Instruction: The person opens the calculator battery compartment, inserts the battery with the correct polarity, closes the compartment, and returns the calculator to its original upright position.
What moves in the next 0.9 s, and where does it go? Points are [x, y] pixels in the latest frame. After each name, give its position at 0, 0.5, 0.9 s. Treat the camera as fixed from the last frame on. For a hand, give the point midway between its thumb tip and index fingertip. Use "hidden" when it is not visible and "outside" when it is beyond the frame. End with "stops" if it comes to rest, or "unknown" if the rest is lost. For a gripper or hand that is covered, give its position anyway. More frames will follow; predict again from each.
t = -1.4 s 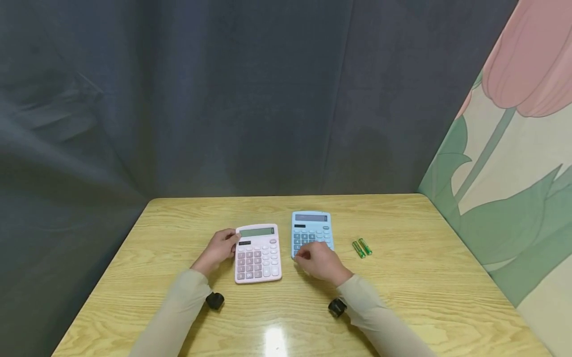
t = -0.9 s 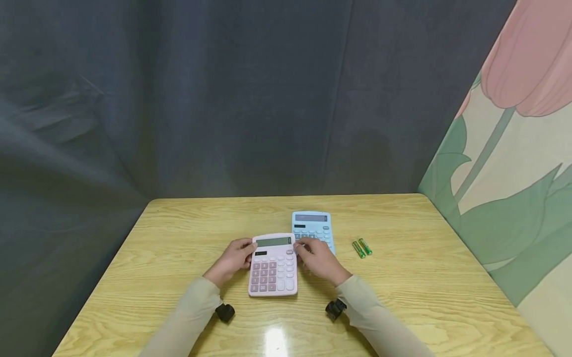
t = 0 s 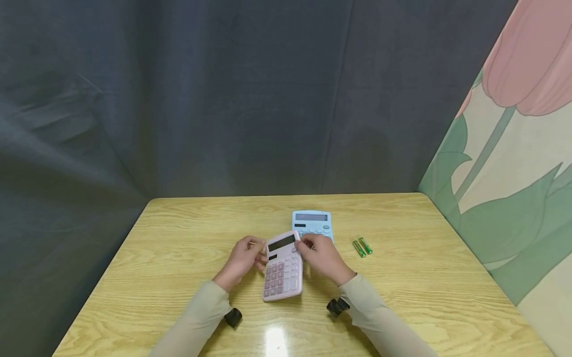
left hand: [272, 244] [291, 248] [283, 250]
right hand: [302, 246] [294, 247] [284, 247]

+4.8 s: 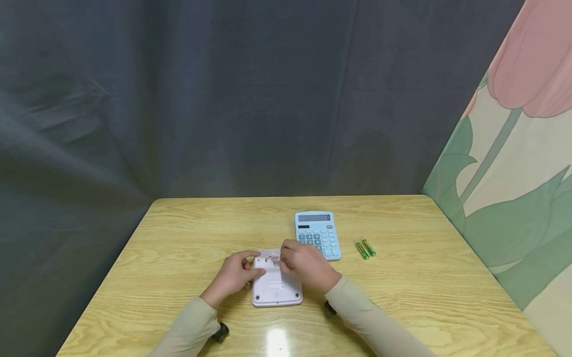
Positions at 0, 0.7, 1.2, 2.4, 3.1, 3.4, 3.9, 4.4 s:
green battery: [362, 251] [362, 251] [362, 251] hidden hidden [359, 248] [356, 249] [351, 247]
pink battery cover: [280, 258] [306, 264] [316, 270] [323, 272] stops
right hand: [288, 262] [317, 270] [328, 275] [345, 256] [363, 253] [367, 253] [364, 255] [355, 248]

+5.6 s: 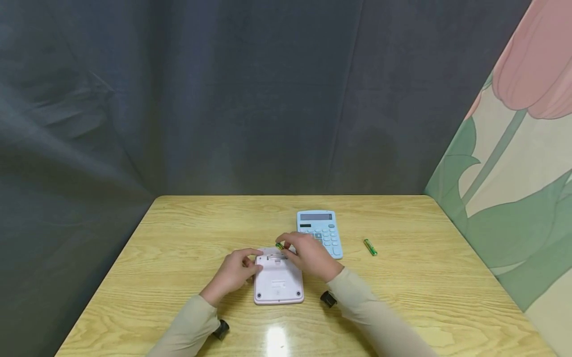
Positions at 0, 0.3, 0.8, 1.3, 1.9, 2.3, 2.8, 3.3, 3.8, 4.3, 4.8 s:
green battery: [282, 248] [278, 250] [275, 257] stops
right hand: [285, 248] [280, 251] [277, 257] [277, 258] [278, 258] [276, 257] [278, 258] [279, 257] stops

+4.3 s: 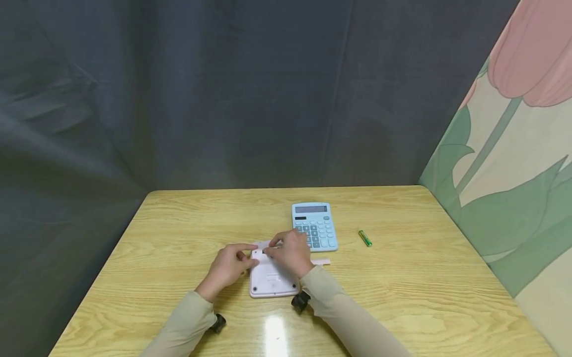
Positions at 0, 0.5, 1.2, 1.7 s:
right hand: [273, 251] [277, 248] [285, 247] [314, 259]

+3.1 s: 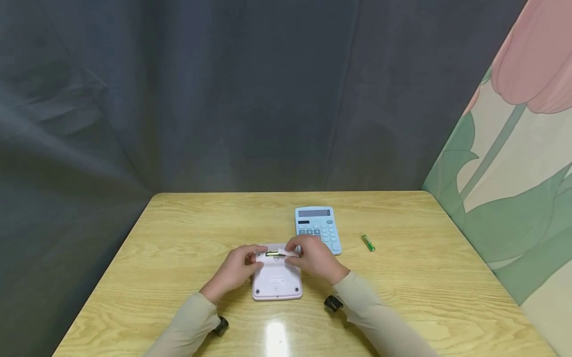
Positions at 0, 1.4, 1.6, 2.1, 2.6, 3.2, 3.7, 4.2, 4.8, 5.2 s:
pink calculator: [277, 273] [278, 273] [277, 273] [277, 272] [278, 273] [278, 273] [275, 272] [274, 267] [271, 260] [265, 256]
pink battery cover: [288, 253] [275, 254] [275, 254] [276, 254] [277, 254] [277, 255] [274, 254] [272, 250] hidden hidden
left hand: [271, 257] [272, 257] [273, 258] [273, 259] [273, 259] [271, 258] [276, 261] [275, 259] [277, 246] [273, 246]
right hand: [292, 257] [282, 259] [283, 257] [291, 251] [293, 250] [301, 253] [300, 253] [298, 245] [290, 242] [282, 244]

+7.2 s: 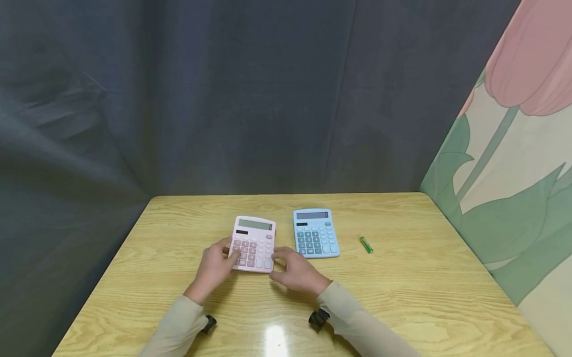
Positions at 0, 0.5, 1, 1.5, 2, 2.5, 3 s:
pink calculator: [253, 244] [250, 241] [246, 239] [244, 235] [242, 232] stops
right hand: [277, 266] [274, 265] [278, 266] [285, 267] [289, 265] [303, 248] [334, 232]

